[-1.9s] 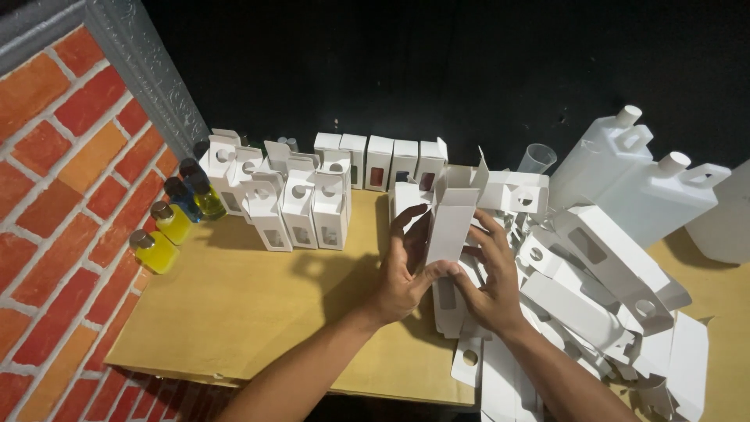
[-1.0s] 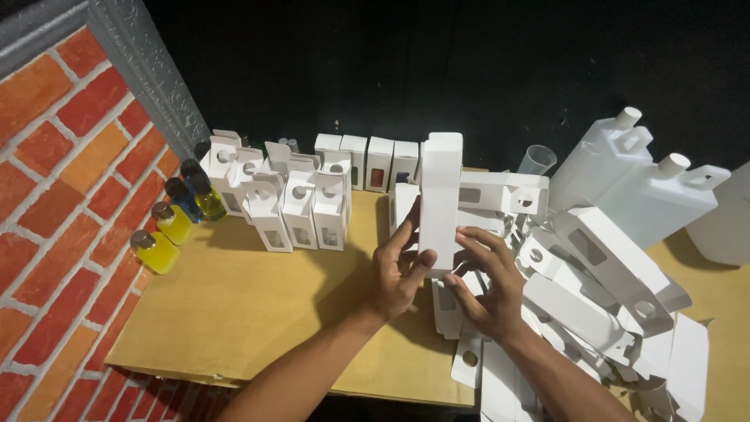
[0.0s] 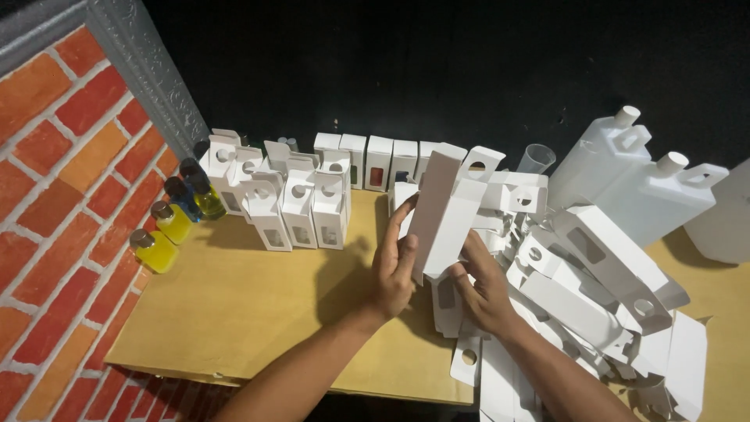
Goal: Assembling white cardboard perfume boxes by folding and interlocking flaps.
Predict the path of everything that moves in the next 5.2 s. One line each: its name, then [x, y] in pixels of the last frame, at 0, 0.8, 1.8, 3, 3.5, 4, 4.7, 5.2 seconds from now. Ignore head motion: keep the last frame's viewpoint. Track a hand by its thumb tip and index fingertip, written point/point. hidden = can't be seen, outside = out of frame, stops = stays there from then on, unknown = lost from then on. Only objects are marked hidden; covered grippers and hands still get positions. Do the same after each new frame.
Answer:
white cardboard perfume box: [445, 218] [450, 214] [436, 218] [423, 228] [439, 230] [451, 238] [445, 248] [458, 243]
left hand: [412, 239]/[413, 203] [429, 247]/[424, 207] [429, 247]/[419, 209] [438, 238]/[405, 187] [446, 278]/[427, 205] [445, 287]/[446, 231] [440, 280]/[426, 272] [435, 284]/[435, 265]
right hand: [459, 260]/[443, 222] [450, 272]/[454, 219] [434, 284]/[467, 223] [465, 266]/[463, 236] [466, 263]/[453, 259] [479, 261]/[469, 260] [471, 261]/[463, 260] [469, 262]/[464, 255]

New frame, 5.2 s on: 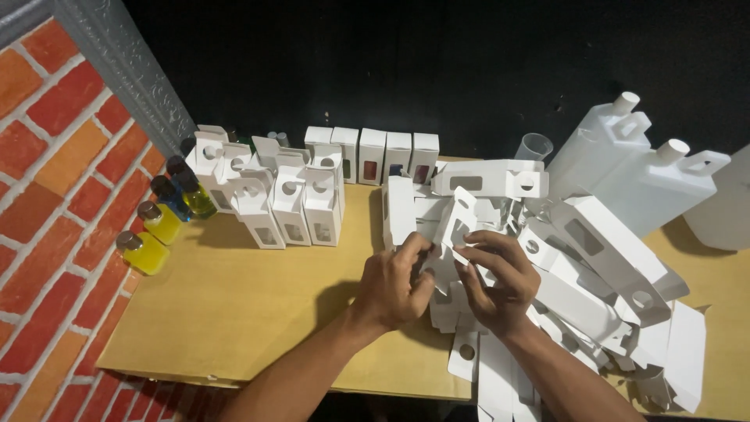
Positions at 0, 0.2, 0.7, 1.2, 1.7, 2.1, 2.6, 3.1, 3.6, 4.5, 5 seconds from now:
white cardboard perfume box: [452, 238] [452, 239] [452, 236] [456, 243] [451, 251] [445, 244] [443, 239] [427, 248] [427, 243] [454, 227] [459, 215]
left hand: [430, 281]/[430, 260] [425, 268]/[428, 262] [440, 279]/[432, 262] [438, 262]/[434, 274] [444, 270]/[434, 284] [434, 260]/[433, 270] [426, 253]/[425, 264] [423, 249]/[414, 270] [426, 253]/[415, 274] [422, 276]/[417, 268] [443, 282]/[436, 271]
right hand: [464, 257]/[458, 250] [461, 258]/[456, 253] [463, 255]/[457, 252] [474, 250]/[465, 250] [477, 247]/[470, 254] [466, 268]/[471, 225] [443, 287]/[457, 204] [436, 313]/[430, 225] [417, 308]/[432, 227] [482, 262]/[498, 203] [466, 259]/[482, 209]

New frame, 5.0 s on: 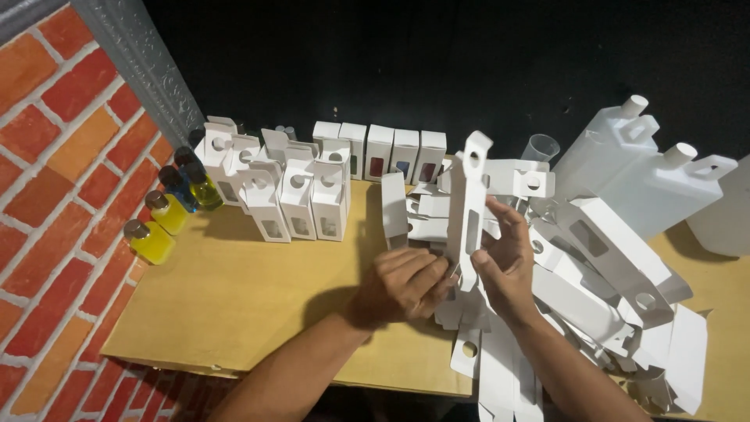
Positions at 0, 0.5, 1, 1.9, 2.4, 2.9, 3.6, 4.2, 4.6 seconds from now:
white cardboard perfume box: [468, 213] [468, 213] [460, 249] [468, 262] [474, 260] [468, 258] [438, 228] [423, 226] [429, 219]
left hand: [450, 279]/[443, 268] [448, 252]/[435, 233] [439, 253]/[449, 221] [438, 259]/[457, 251] [448, 261]/[464, 254] [443, 252]/[450, 226] [453, 261]/[408, 199] [405, 230]/[381, 185] [410, 225]/[375, 177]
right hand: [473, 257]/[490, 209] [456, 260]/[492, 201] [446, 269]/[472, 217] [454, 261]/[461, 230] [459, 256]/[471, 232] [453, 262]/[479, 224] [437, 275]/[463, 226] [431, 288]/[460, 232] [439, 280]/[450, 256]

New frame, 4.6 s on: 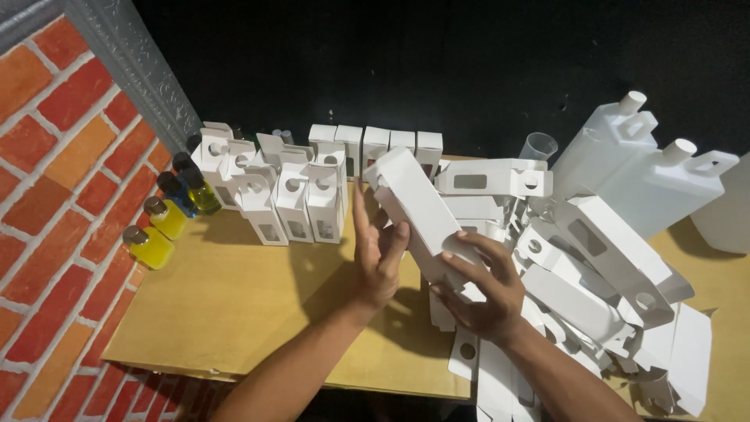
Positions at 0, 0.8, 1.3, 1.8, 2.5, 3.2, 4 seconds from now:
white cardboard perfume box: [422, 220] [412, 232] [418, 231] [438, 221] [423, 227] [420, 219] [437, 217]
left hand: [403, 227]/[368, 179] [401, 234]/[369, 180] [392, 237]/[378, 189] [409, 238]/[366, 180] [410, 228]/[377, 189] [421, 238]/[391, 206] [440, 257]/[395, 215]
right hand: [434, 281]/[443, 257] [451, 268]/[455, 239] [441, 278]/[451, 252] [454, 261]/[457, 242] [457, 268]/[456, 213] [455, 251]/[447, 222] [476, 246]/[452, 264]

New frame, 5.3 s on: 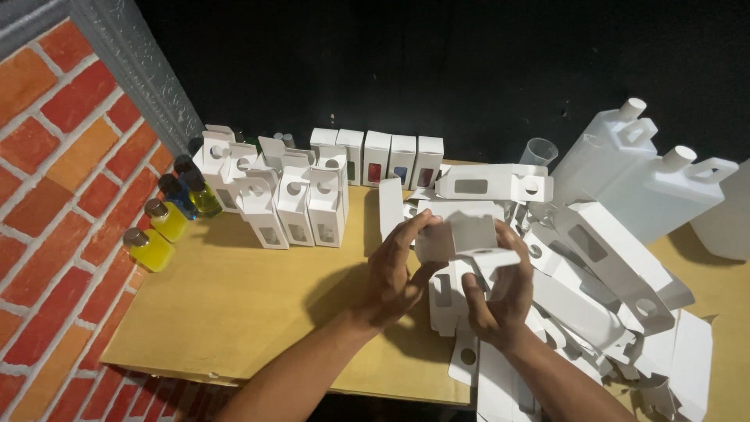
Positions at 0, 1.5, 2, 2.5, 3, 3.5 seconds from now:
white cardboard perfume box: [463, 238] [464, 262] [464, 261] [454, 262] [451, 246] [449, 256]
left hand: [447, 263]/[426, 211] [431, 256]/[451, 243] [431, 256]/[447, 240] [423, 253]/[440, 232] [434, 253]/[432, 222] [433, 258]/[435, 228]
right hand: [473, 273]/[509, 231] [489, 264]/[498, 276] [478, 261]/[490, 271] [477, 261]/[473, 253] [443, 282]/[455, 225] [443, 285]/[457, 258]

